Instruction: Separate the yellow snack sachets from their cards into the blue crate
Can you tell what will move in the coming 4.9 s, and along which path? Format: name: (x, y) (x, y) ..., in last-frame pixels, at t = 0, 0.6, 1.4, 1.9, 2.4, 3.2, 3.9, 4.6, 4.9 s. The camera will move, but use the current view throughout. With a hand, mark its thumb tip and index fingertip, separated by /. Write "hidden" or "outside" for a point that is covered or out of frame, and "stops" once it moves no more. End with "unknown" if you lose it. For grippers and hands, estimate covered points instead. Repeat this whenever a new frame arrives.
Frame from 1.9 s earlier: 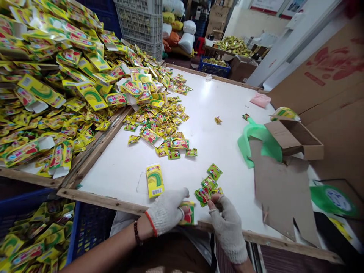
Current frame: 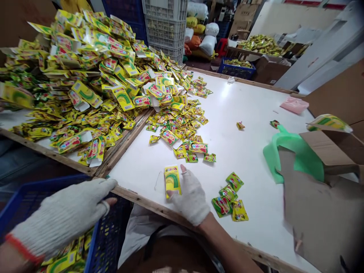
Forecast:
yellow snack card: (172, 182) (194, 195) (188, 203) (186, 207) hidden hidden hidden hidden hidden
yellow snack card: (198, 148) (198, 148) (198, 148) (198, 148) (195, 149) (188, 203) (186, 204) hidden hidden
yellow snack card: (169, 137) (169, 137) (169, 137) (169, 137) (169, 137) (169, 137) (169, 137) (169, 137) (180, 155)
right hand: (173, 189)/(182, 166) (202, 193)/(203, 182) (196, 191)/(191, 188) (198, 206)/(190, 198) (201, 152)/(203, 145) (197, 193)/(195, 185) (198, 200)/(191, 195) (178, 141)/(179, 142) (184, 155)/(184, 158)

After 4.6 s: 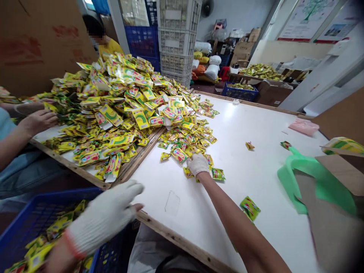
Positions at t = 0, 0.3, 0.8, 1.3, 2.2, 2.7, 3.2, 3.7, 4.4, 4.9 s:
yellow snack card: (180, 155) (193, 175) (199, 227) (203, 231) (205, 232) (206, 230) hidden hidden hidden hidden
yellow snack card: hidden hidden hidden hidden hidden hidden hidden (133, 153) (139, 184) (139, 184)
right hand: (190, 160)/(190, 160) (197, 174)/(197, 178) (208, 213)/(206, 214) (212, 212)/(208, 212) (217, 231)/(214, 221) (216, 231)/(210, 222) (167, 191)/(166, 188) (124, 164)/(126, 169) (123, 151)/(122, 140) (176, 190)/(174, 177)

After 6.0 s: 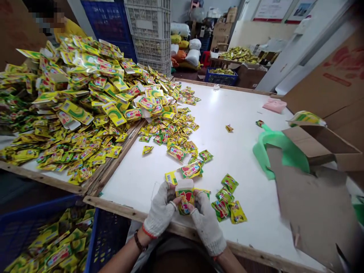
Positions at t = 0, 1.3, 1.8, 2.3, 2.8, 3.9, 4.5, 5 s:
yellow snack card: (185, 197) (186, 213) (186, 215) hidden hidden hidden hidden hidden
yellow snack card: (202, 194) (202, 194) (202, 194) (196, 196) (188, 198) (180, 210) (179, 211) hidden
left hand: (179, 198)/(174, 188) (185, 200)/(186, 202) (183, 214)/(184, 218) (105, 212)/(115, 195) (189, 192)/(188, 180) (180, 195)/(181, 198) (179, 201)/(182, 204) unknown
right hand: (189, 204)/(190, 193) (195, 204)/(189, 200) (198, 216)/(187, 205) (206, 204)/(199, 185) (203, 202)/(205, 188) (189, 200)/(185, 195) (189, 207)/(183, 200) (196, 179)/(189, 162)

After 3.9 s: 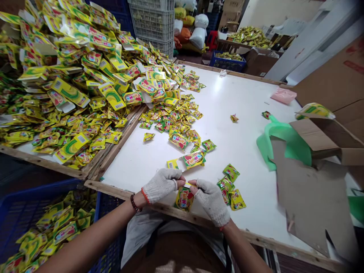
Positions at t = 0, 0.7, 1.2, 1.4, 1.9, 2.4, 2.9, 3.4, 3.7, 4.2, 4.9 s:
yellow snack card: (193, 159) (193, 159) (190, 160) (191, 161) (186, 195) (184, 197) (183, 199) hidden hidden hidden hidden
yellow snack card: (173, 165) (173, 165) (173, 165) (173, 165) (173, 165) (173, 165) (173, 165) (176, 165) (184, 171) (185, 189) (179, 196)
right hand: (192, 187)/(188, 183) (192, 194)/(186, 187) (199, 168)/(192, 150) (191, 168)/(189, 152) (195, 194)/(194, 182) (192, 190)/(186, 185) (195, 201)/(187, 191) (187, 162)/(190, 152) (186, 168)/(187, 162) (193, 188)/(193, 180) (189, 184)/(184, 183)

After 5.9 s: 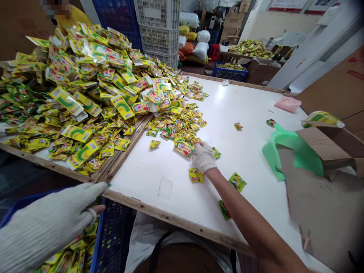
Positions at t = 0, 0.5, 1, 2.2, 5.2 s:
yellow snack card: (184, 149) (189, 185) (188, 204) (156, 207) hidden
right hand: (195, 154)/(193, 147) (200, 173)/(197, 168) (197, 191)/(193, 188) (217, 200)/(217, 179) unknown

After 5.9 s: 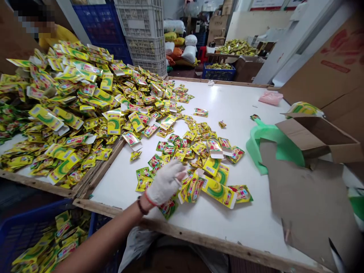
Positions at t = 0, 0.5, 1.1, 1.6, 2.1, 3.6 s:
yellow snack card: (193, 187) (193, 187) (193, 187) (193, 187) (193, 187) (208, 202)
green snack sachet: hidden hidden (189, 198) (204, 201) (197, 204) (225, 197)
left hand: (185, 177)/(187, 175) (174, 187)/(178, 181) (184, 184)/(181, 190) (187, 186)/(193, 182) (200, 199)/(199, 193) (204, 210)/(206, 189)

